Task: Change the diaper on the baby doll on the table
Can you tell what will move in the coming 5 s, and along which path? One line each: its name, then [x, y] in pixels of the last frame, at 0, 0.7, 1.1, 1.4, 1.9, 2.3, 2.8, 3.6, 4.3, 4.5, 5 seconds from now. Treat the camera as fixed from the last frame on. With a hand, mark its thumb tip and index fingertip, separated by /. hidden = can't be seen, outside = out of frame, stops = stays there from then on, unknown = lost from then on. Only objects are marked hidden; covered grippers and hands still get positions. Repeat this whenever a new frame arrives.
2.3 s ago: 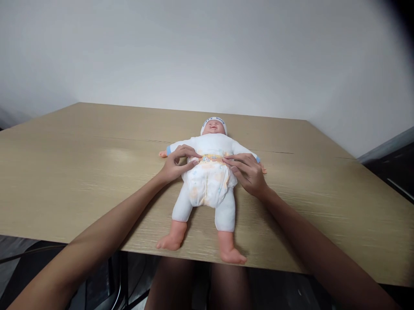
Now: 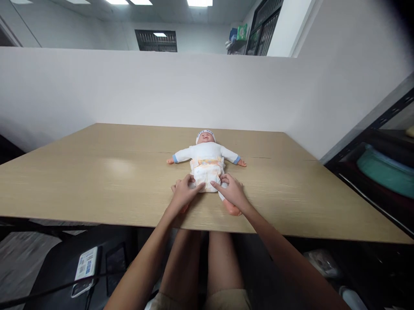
right hand: [213, 181]/[219, 180] [211, 180]/[214, 182] [210, 181]/[215, 186] [205, 189]/[212, 184] [212, 194]/[213, 186] [214, 193]/[220, 190] [218, 190]/[218, 186] [222, 173]/[221, 177] [220, 162]/[222, 165] [220, 159]/[222, 164] [227, 159]/[228, 162]

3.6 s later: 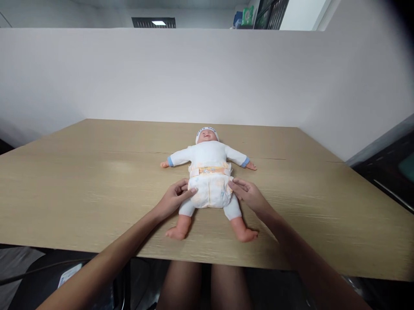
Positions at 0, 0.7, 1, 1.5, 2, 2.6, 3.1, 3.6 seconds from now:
baby doll in white outfit: [209, 166] [210, 169] [210, 169] [210, 169] [210, 169] outside outside outside
white diaper with orange print: [210, 188] [210, 191] [209, 193] [210, 193] [210, 193] [225, 268] outside outside
left hand: [197, 190]/[197, 189] [197, 168]/[194, 170] [196, 164]/[192, 168] [189, 162]/[188, 169] [189, 165]/[184, 161] unknown
right hand: [228, 183]/[227, 187] [225, 167]/[227, 171] [225, 164]/[227, 169] [233, 163]/[235, 167] [235, 167]/[235, 165] outside outside outside/[283, 296]

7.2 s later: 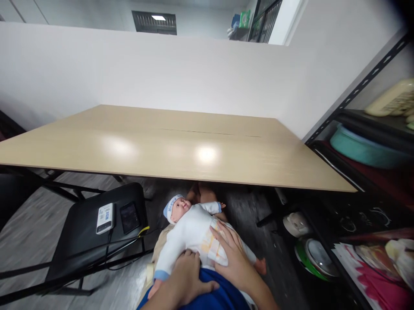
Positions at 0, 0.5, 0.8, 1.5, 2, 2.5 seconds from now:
left hand: [217, 286]/[203, 255] [208, 293]/[213, 277] [209, 271]/[215, 266] [209, 274]/[209, 262] [209, 268]/[209, 257] [207, 261]/[207, 260]
right hand: [220, 263]/[211, 229] [218, 264]/[209, 232] [218, 260]/[209, 231] [215, 260]/[215, 226] [219, 221]/[217, 222] [221, 209]/[221, 213]

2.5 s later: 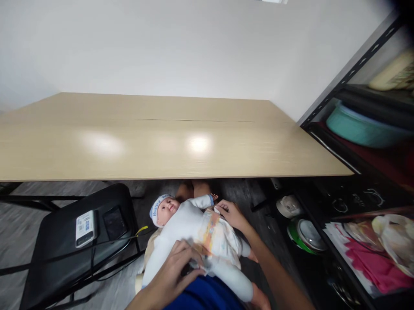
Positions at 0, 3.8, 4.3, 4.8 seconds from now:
baby doll in white outfit: [193, 230] hidden [204, 165] [193, 137]
white diaper with orange print: [219, 239] hidden [210, 214] [210, 214]

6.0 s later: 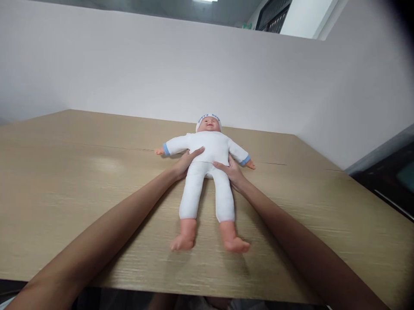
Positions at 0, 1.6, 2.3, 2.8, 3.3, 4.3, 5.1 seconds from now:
white diaper with orange print: [218, 307] [218, 307] [218, 307] outside outside [229, 301] [204, 278]
left hand: [205, 147]/[208, 144] [203, 160]/[202, 148] [197, 208]/[186, 179] unknown
right hand: [214, 162]/[218, 148] [212, 169]/[220, 151] [222, 217]/[239, 182] outside outside [254, 283]/[269, 268] [243, 236]/[246, 227]

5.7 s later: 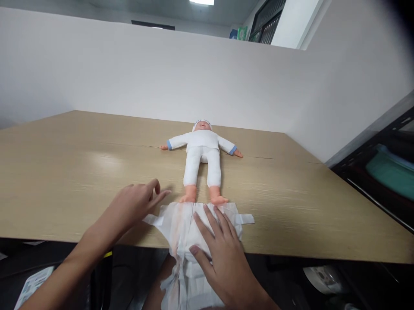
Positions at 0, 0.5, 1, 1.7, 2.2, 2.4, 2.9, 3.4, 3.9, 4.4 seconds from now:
baby doll in white outfit: [203, 147] [203, 147] [204, 147] [204, 139] [205, 138] [205, 137] [205, 137] [205, 137] [203, 139] [201, 135]
white diaper with orange print: [197, 250] [197, 261] [196, 260] [201, 239] [196, 210] [198, 200] [198, 180] [195, 176] [198, 173] [196, 176]
left hand: [170, 193]/[159, 195] [190, 187]/[221, 189] [196, 192]/[216, 189] [221, 166]/[227, 159] [218, 149]/[224, 141] [216, 147]/[222, 138] [217, 146]/[223, 134] [217, 146]/[223, 134] [214, 148]/[217, 139] [210, 141]/[212, 130]
right hand: [194, 249]/[195, 215] [193, 247]/[194, 216] [194, 250]/[194, 216] [194, 226]/[191, 200] [189, 188]/[188, 174] [191, 179]/[190, 168] [191, 164]/[191, 156] [205, 165]/[201, 158] [228, 163]/[224, 157] [206, 183]/[200, 169]

